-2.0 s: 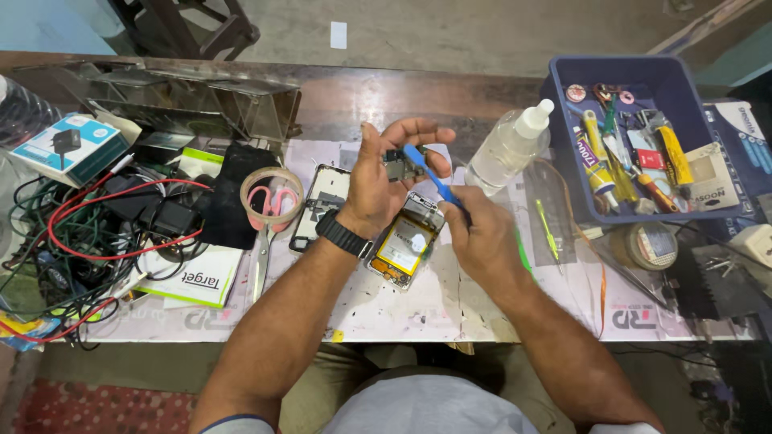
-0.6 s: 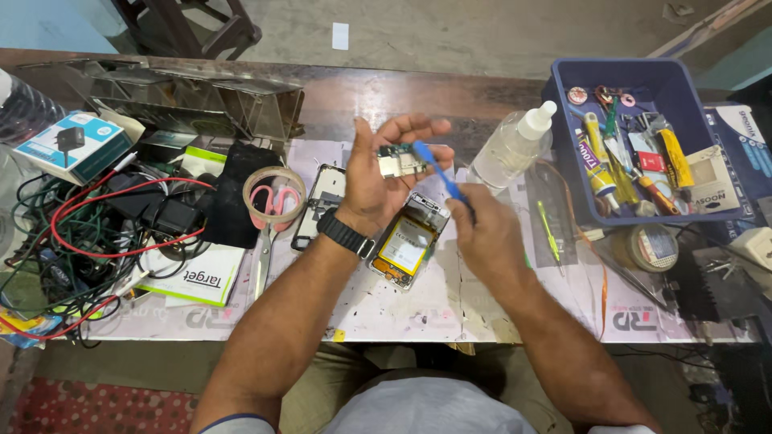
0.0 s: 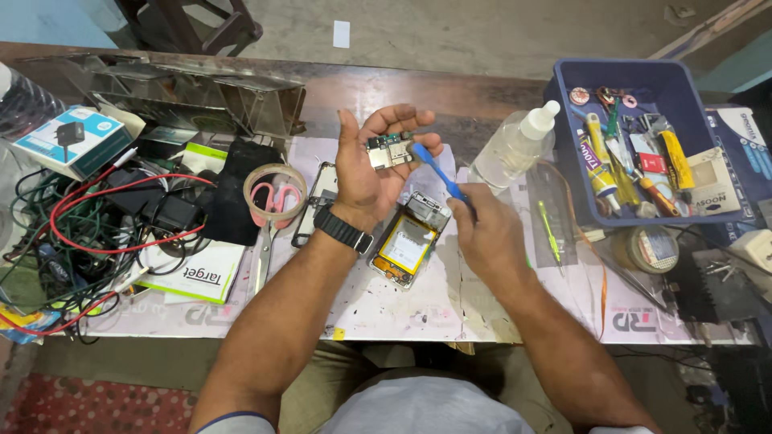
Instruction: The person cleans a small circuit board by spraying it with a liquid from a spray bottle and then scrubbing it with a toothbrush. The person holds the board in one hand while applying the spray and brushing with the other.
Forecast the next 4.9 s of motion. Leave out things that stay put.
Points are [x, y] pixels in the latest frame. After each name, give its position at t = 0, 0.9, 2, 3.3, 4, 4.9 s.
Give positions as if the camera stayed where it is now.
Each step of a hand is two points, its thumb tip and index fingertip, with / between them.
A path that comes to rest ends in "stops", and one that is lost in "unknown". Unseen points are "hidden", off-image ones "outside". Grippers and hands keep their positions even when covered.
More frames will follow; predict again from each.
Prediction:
small circuit board: [390, 151] [404, 160] [416, 161] [405, 158] [395, 152] [390, 149]
blue toothbrush: [452, 188] [439, 192] [440, 190] [451, 185] [454, 183] [436, 197]
left hand: [337, 112]/[412, 110] [362, 114]/[432, 124] [379, 123]/[446, 130] [359, 118]/[434, 121] [341, 108]/[417, 111] [332, 109]/[410, 107]

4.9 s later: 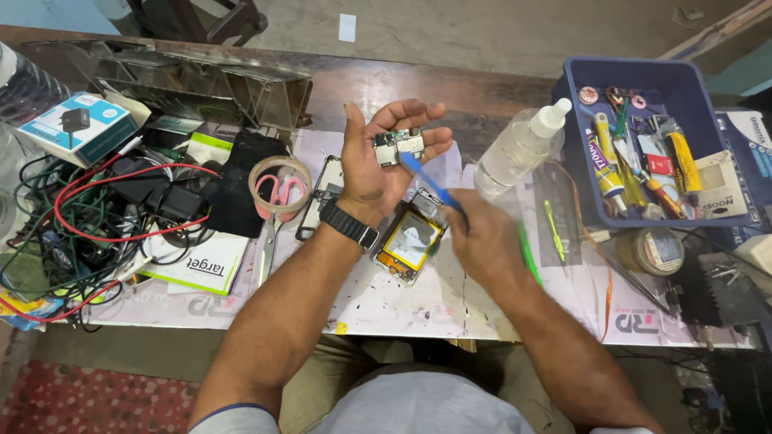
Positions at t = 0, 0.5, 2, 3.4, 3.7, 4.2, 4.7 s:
small circuit board: [398, 146] [398, 145] [416, 157] [422, 159] [422, 167] [438, 161] [452, 166]
blue toothbrush: [443, 195] [461, 185] [485, 175] hidden [523, 240] [523, 240] hidden
left hand: [342, 104]/[419, 104] [341, 106]/[419, 105] [369, 113]/[444, 119] [366, 113]/[446, 118] [402, 137]/[452, 119] [425, 171]/[458, 111] [429, 153]/[453, 110]
right hand: [448, 206]/[454, 194] [454, 203]/[461, 193] [483, 192]/[485, 182] [443, 187]/[452, 160] [431, 181]/[438, 151] [430, 183]/[442, 147] [460, 186]/[456, 141]

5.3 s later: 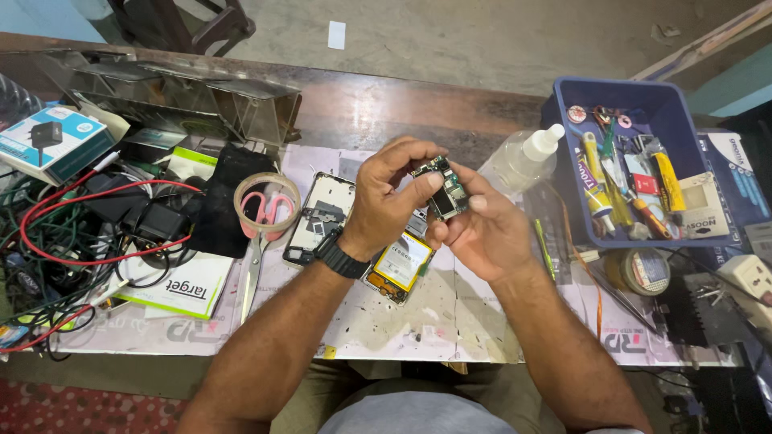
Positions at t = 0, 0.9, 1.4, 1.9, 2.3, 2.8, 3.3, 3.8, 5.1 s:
small circuit board: [442, 188] [444, 188] [442, 189] [426, 193] [424, 199] [425, 192] [414, 186] [413, 198] [392, 166]
clear spray bottle: [520, 164] [520, 164] [520, 164] [520, 164] [520, 164] [520, 164] [520, 164] [520, 164] [501, 241]
left hand: [435, 178]/[440, 155] [437, 184]/[442, 161] [433, 181]/[454, 156] [435, 178]/[449, 172] [426, 176]/[435, 178] [409, 161]/[442, 166] [397, 144]/[442, 157] [388, 149]/[441, 170] [353, 116]/[422, 132]
right hand: [480, 200]/[439, 165] [460, 189]/[446, 179] [457, 187]/[445, 189] [440, 196]/[432, 196] [435, 201]/[429, 198] [439, 198]/[433, 194] [428, 197]/[421, 187] [535, 205]/[540, 198] [487, 243]/[532, 147]

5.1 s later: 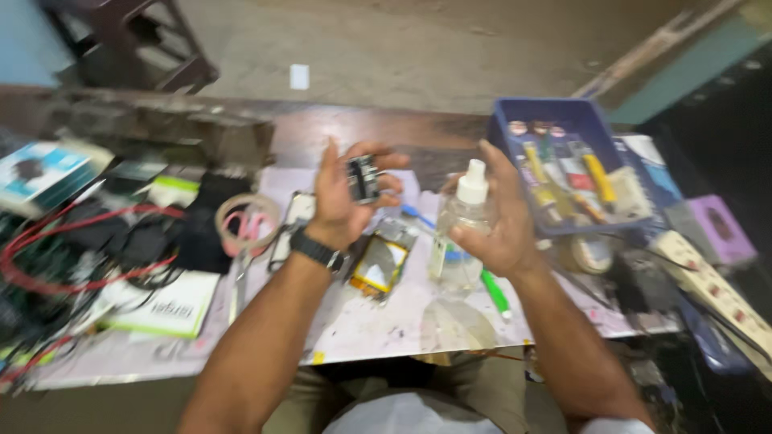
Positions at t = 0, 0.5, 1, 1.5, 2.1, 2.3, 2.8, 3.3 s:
small circuit board: [362, 178] [370, 186] stops
clear spray bottle: [462, 231] [426, 230] [429, 224] [433, 220] [444, 216] [440, 219] [475, 142] [463, 160]
left hand: [323, 137]/[385, 147] [340, 138]/[394, 158] [346, 139]/[399, 164] [348, 140]/[400, 164] [349, 140]/[402, 165] [349, 142]/[402, 166] [344, 145]/[396, 167] [335, 146]/[394, 166]
right hand: [449, 233]/[478, 149] [406, 245]/[410, 184] [406, 234]/[412, 174] [405, 222]/[420, 166] [414, 209]/[429, 154] [410, 214]/[424, 161] [461, 135]/[516, 80] [453, 232]/[464, 229]

